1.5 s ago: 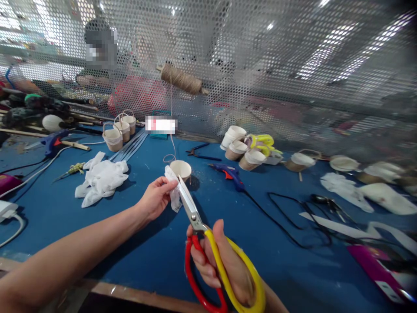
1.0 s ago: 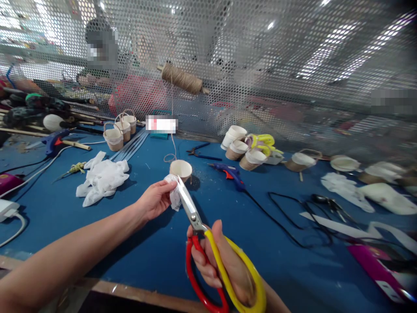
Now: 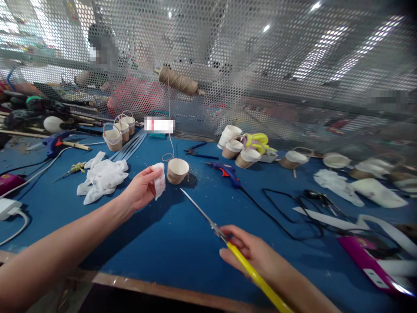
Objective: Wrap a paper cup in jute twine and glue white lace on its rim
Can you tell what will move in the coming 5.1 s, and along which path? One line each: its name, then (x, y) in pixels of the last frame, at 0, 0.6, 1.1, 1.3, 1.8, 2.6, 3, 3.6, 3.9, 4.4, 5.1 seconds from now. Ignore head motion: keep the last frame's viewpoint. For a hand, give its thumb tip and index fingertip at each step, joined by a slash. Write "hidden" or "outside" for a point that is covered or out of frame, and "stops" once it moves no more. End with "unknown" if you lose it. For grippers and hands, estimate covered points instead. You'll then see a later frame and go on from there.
red and yellow handled scissors: (225, 239) (231, 220) stops
white lace strip: (159, 180) (181, 200) (190, 197) (191, 201) (186, 200) (179, 204) (177, 200) (172, 186) (171, 185) (172, 190) (174, 192)
left hand: (163, 171)/(162, 169) (190, 211)/(188, 205) (177, 185)/(182, 193) (180, 190)/(180, 198) (171, 186)/(167, 188) (177, 175)/(173, 178) (177, 164)/(174, 168) (174, 153)/(173, 155) (175, 155)/(175, 155) (177, 157)/(174, 157) (174, 154)/(171, 153)
right hand: (214, 244)/(213, 236) (185, 205)/(178, 195) (195, 188)/(191, 195) (192, 195)/(191, 201) (187, 209)/(189, 204) (173, 197)/(175, 204) (180, 187)/(174, 198) (171, 184)/(170, 188) (168, 182)/(170, 188) (170, 190)/(169, 192) (169, 193)/(173, 197)

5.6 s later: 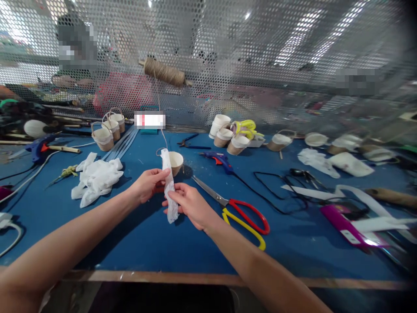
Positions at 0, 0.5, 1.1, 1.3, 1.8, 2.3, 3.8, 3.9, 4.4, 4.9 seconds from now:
white lace strip: (169, 185) (170, 184) (168, 178) (168, 178) (160, 175) (165, 189) (170, 184) (172, 182) (168, 176) (167, 178)
left hand: (172, 169)/(166, 178) (174, 170)/(167, 177) (175, 167)/(169, 173) (174, 165)/(169, 172) (170, 164)/(167, 172) (171, 188)/(164, 196) (172, 158)/(172, 167) (171, 158)/(169, 165) (166, 150)/(160, 155) (164, 150)/(160, 157)
right hand: (165, 192)/(167, 189) (169, 189)/(170, 192) (171, 167)/(165, 173) (170, 168)/(168, 175) (170, 157)/(164, 168) (169, 162)/(167, 166) (170, 176)/(168, 183) (170, 176)/(170, 184) (166, 172)/(166, 176) (166, 176)/(165, 178)

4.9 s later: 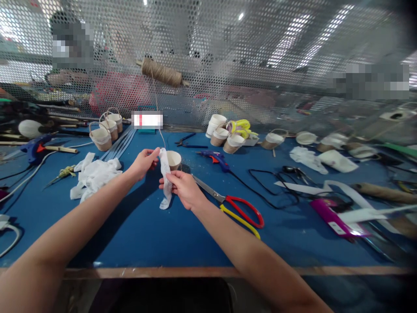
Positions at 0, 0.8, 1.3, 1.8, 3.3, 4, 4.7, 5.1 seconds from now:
red and yellow handled scissors: (223, 200) (223, 200) (221, 198) hidden (198, 206) (195, 209) stops
left hand: (163, 150)/(158, 156) (164, 169)/(166, 172) (165, 170)/(169, 172) (169, 169)/(167, 174) (169, 168)/(167, 172) (171, 168)/(167, 172) (174, 173)/(169, 174) (173, 173)/(172, 175)
right hand: (165, 175)/(164, 177) (235, 216)/(226, 197) (226, 216)/(221, 197) unknown

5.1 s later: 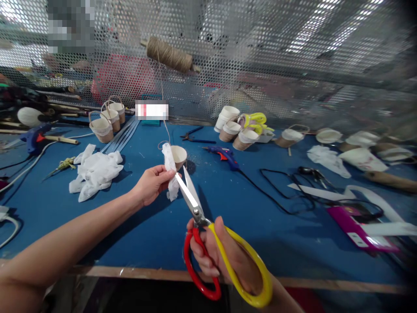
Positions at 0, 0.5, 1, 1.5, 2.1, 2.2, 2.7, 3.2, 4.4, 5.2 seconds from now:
red and yellow handled scissors: (201, 220) (200, 219) (201, 219) (202, 224) (207, 225) (210, 226) (217, 212) (215, 215) (215, 219) (214, 218)
left hand: (177, 171)/(176, 172) (177, 172)/(176, 171) (180, 176)/(175, 178) (180, 174)/(174, 175) (177, 172)/(173, 176) (177, 175)/(173, 177) (171, 175)/(170, 175) (170, 184)/(162, 189) (167, 188)/(164, 194) (161, 187)/(164, 193)
right hand: (217, 214)/(189, 230) (216, 209)/(189, 229) (214, 210)/(189, 229) (220, 215)/(194, 236) (222, 222)/(196, 234) (218, 228)/(198, 230) (209, 220)/(214, 201) (210, 221)/(216, 204) (209, 226)/(215, 207) (210, 225)/(214, 207)

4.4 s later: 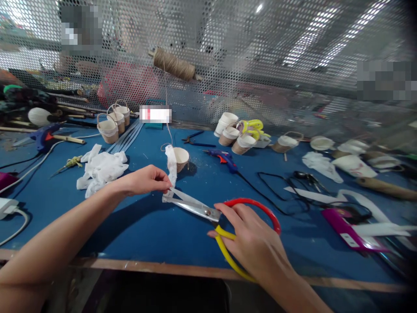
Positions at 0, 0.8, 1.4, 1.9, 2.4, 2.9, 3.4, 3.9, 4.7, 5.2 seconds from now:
red and yellow handled scissors: (216, 217) (215, 216) (229, 210) (213, 203) (214, 210) (215, 218) (213, 218) (211, 217) (202, 213) (197, 212)
left hand: (171, 187)/(167, 192) (165, 186)/(167, 192) (153, 170)/(150, 173) (175, 179)/(169, 178) (176, 174)/(171, 175) (177, 172)/(173, 174) (178, 172)/(172, 175) (179, 173)/(172, 175) (183, 177)/(176, 176) (180, 172)/(175, 174)
right hand: (210, 223)/(216, 206) (211, 222)/(215, 206) (226, 212)/(216, 208) (219, 196)/(201, 208) (232, 201)/(200, 214) (242, 214)/(205, 227) (238, 212)/(202, 225) (235, 211)/(201, 226) (226, 204)/(193, 219) (218, 203)/(187, 219)

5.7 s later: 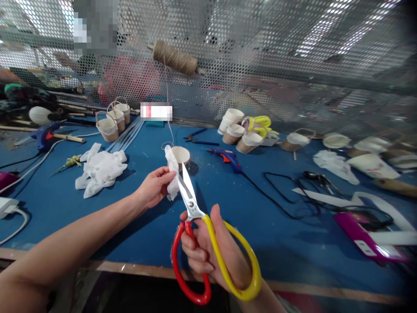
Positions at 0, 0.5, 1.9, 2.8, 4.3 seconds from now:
left hand: (179, 171)/(174, 173) (179, 172)/(175, 170) (184, 176)/(179, 175) (182, 170)/(181, 174) (176, 166)/(170, 162)
right hand: (212, 201)/(184, 218) (211, 206)/(185, 222) (212, 195)/(184, 211) (209, 193)/(186, 211) (219, 214)/(186, 222)

